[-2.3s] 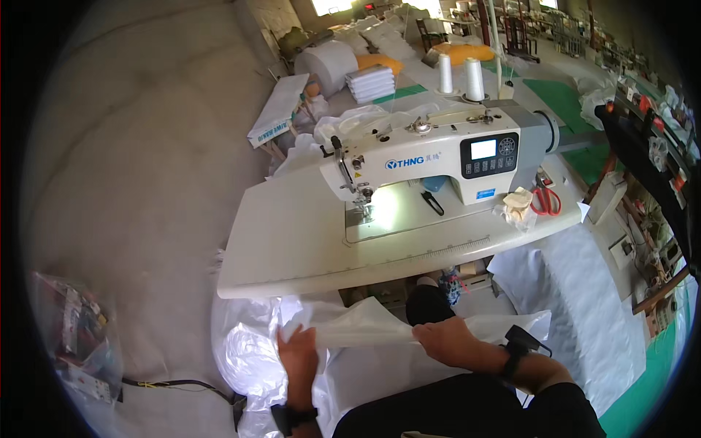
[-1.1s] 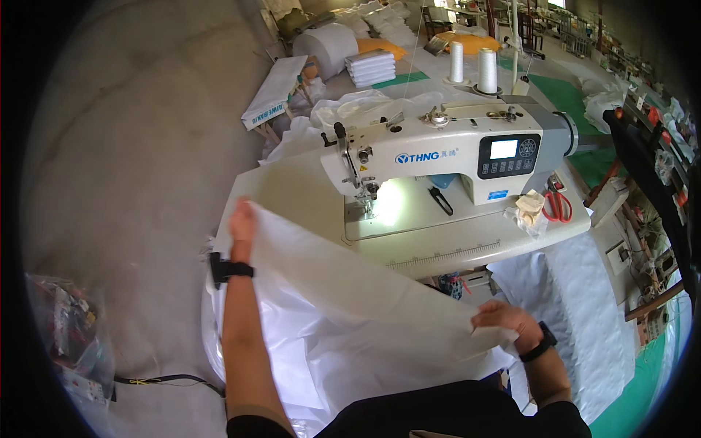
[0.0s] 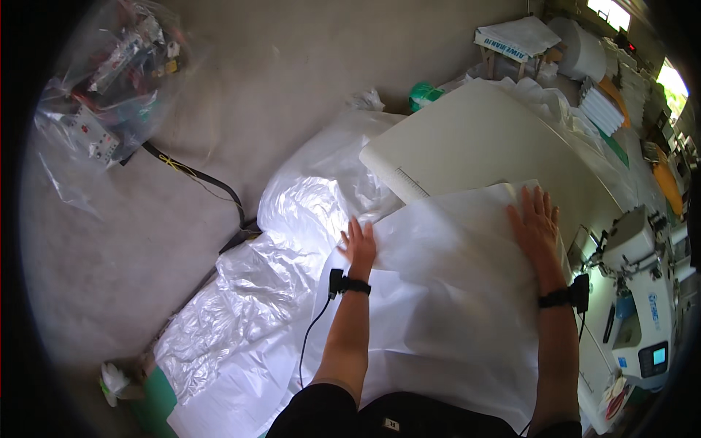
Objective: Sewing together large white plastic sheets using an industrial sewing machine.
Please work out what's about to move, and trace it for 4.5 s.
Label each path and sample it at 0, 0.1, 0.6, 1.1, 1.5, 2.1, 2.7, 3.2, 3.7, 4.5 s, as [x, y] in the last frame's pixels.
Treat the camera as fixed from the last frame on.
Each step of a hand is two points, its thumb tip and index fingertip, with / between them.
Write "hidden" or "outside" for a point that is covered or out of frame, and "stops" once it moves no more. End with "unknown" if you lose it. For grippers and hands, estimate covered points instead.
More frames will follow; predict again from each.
white woven plastic sheet: [444, 307] [449, 297] [452, 280] [455, 263] [458, 248] [473, 261] [503, 306] [535, 430] outside outside
translucent plastic film sheet: [301, 219] [301, 219] [301, 219] [301, 219] [322, 197] [327, 208] [389, 193] [510, 365] hidden outside
left hand: [368, 225]/[354, 220] [384, 271]/[379, 256] [374, 219]/[372, 205] [387, 225]/[381, 219] [338, 209]/[342, 211] [357, 225]/[356, 226] [328, 72]/[335, 79] [398, 389]/[399, 388] [362, 427]/[365, 421] [439, 242]/[434, 225]

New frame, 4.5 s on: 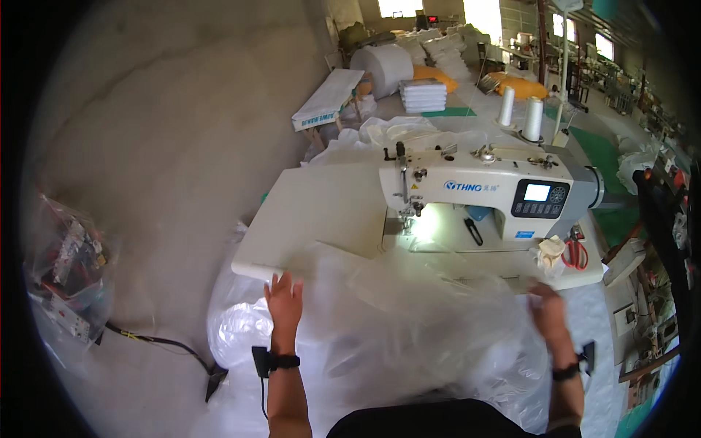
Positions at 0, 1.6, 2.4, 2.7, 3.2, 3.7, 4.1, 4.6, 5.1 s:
white woven plastic sheet: [400, 334] [380, 280] [428, 346] [423, 335] [428, 333] [457, 340] [433, 349] [419, 328] [419, 317]
translucent plastic film sheet: [400, 323] [366, 283] [409, 337] [404, 325] [410, 324] [427, 335] [406, 345] [398, 326] [402, 318]
left hand: [296, 287]/[289, 280] [316, 248]/[314, 242] [380, 251]/[372, 230] [344, 227]/[338, 215] [392, 242]/[385, 240] [397, 247]/[392, 248] [397, 248]/[394, 249] [398, 234]/[397, 243] [404, 238]/[404, 229]
right hand: [534, 309]/[536, 294] [399, 290]/[404, 262] [401, 305]/[405, 285] [399, 306]/[404, 279] [411, 316]/[413, 314] [424, 265]/[437, 259] [401, 258]/[405, 265] [406, 268]/[404, 246] [416, 266]/[416, 252]

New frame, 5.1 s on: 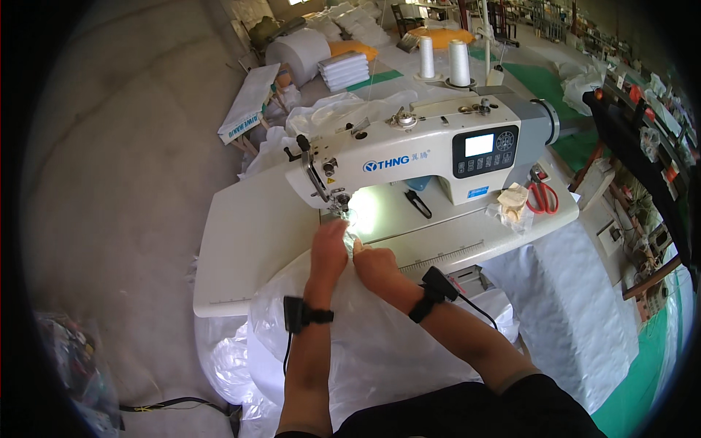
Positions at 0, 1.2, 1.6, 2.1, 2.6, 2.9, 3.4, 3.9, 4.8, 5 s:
white woven plastic sheet: [367, 339] [358, 352] [324, 346] [325, 347] [325, 340] [324, 334] [337, 325] [291, 330] [246, 356] [242, 358]
translucent plastic film sheet: [356, 334] [347, 342] [323, 329] [324, 331] [318, 330] [318, 324] [330, 315] [284, 320] [243, 340] [237, 344]
left hand: [345, 233]/[342, 224] [331, 269]/[331, 258] [385, 333]/[375, 327] [393, 339]/[388, 336] [307, 351]/[282, 337] [313, 392]/[285, 377] [338, 408]/[324, 398] [162, 368]/[168, 359] [320, 357]/[299, 336] [301, 345]/[288, 332]
right hand: [366, 259]/[363, 244] [374, 288]/[368, 287] [390, 315]/[380, 317] [384, 319]/[384, 301] [355, 319]/[350, 295] [353, 289]/[351, 270] [347, 252]/[346, 241] [409, 353]/[406, 352] [338, 380]/[344, 383] [338, 316]/[343, 310]

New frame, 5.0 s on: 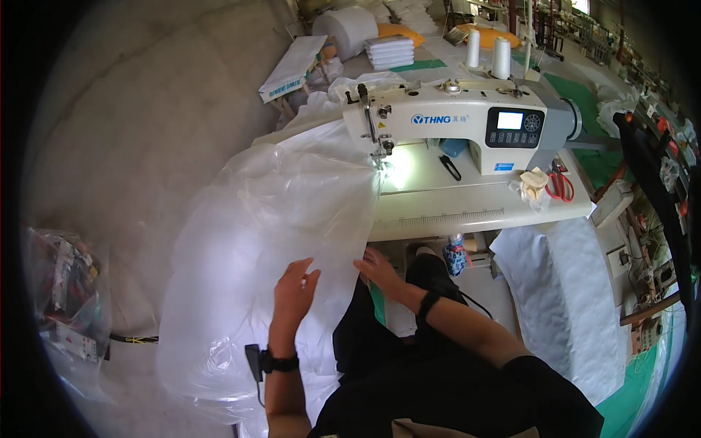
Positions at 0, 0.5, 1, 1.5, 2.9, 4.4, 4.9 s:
white woven plastic sheet: [257, 285] [278, 270] [299, 253] [302, 246] [296, 234] [305, 242] [303, 228]
translucent plastic film sheet: [257, 268] [279, 253] [289, 241] [286, 233] [286, 218] [295, 229] [293, 216]
left hand: [322, 276]/[311, 263] [335, 295]/[335, 295] [338, 283]/[336, 276] [296, 278]/[281, 258] [217, 273]/[220, 277] [390, 278]/[386, 272] [389, 305]/[384, 301]
right hand: [360, 257]/[364, 256] [354, 250]/[348, 249] [385, 259]/[387, 239] [381, 221]/[385, 213] [356, 327]/[359, 325] [385, 250]/[383, 253] [381, 261]/[379, 245]

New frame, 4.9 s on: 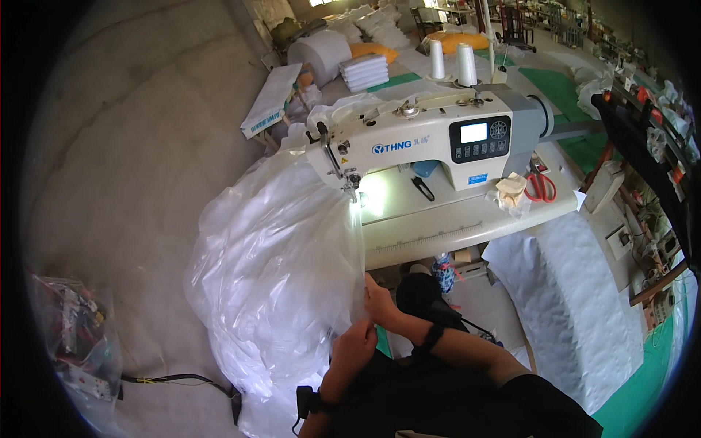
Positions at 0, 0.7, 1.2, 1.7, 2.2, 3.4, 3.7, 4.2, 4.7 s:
white woven plastic sheet: [285, 268] [277, 252] [262, 234] [255, 256] [263, 252] [269, 250] [270, 242] stops
translucent plastic film sheet: [274, 257] [260, 242] [244, 227] [238, 253] [248, 252] [253, 246] [255, 237] stops
left hand: [376, 332]/[371, 329] [303, 279]/[288, 265] [287, 241]/[275, 229] [351, 282]/[343, 261] [354, 292]/[353, 285] [345, 208]/[346, 201] [346, 215]/[350, 206] [345, 206]/[348, 197] [353, 217]/[351, 202]
right hand: [365, 289]/[362, 274] [365, 270]/[367, 245] [363, 244]/[361, 233] [368, 263]/[368, 264] [369, 260]/[368, 259] [364, 239]/[369, 234] [362, 232]/[371, 227] [367, 231]/[368, 217] [359, 216]/[369, 210]

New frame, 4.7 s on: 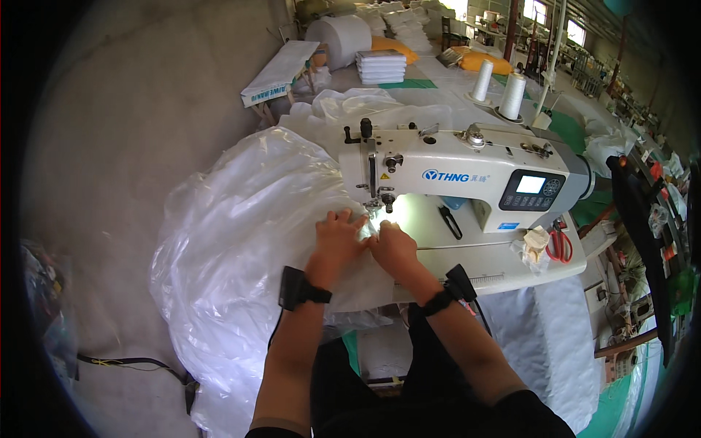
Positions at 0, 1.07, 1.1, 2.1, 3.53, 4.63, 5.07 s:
white woven plastic sheet: [257, 241] [256, 241] [255, 241] [271, 255] [273, 262] [272, 245] [261, 252]
translucent plastic film sheet: [241, 235] [240, 238] [240, 238] [252, 247] [259, 253] [255, 231] [243, 238]
left hand: [363, 234]/[363, 217] [362, 232]/[370, 226] [361, 233]/[370, 227] [371, 293]/[362, 271] [357, 292]/[368, 282] [230, 270]/[232, 260] [348, 283]/[346, 274]
right hand: [372, 237]/[384, 232] [377, 234]/[378, 226] [377, 236]/[378, 228] [381, 273]/[376, 271] [381, 272]/[375, 272] [383, 270]/[384, 267] [391, 272]/[398, 267]

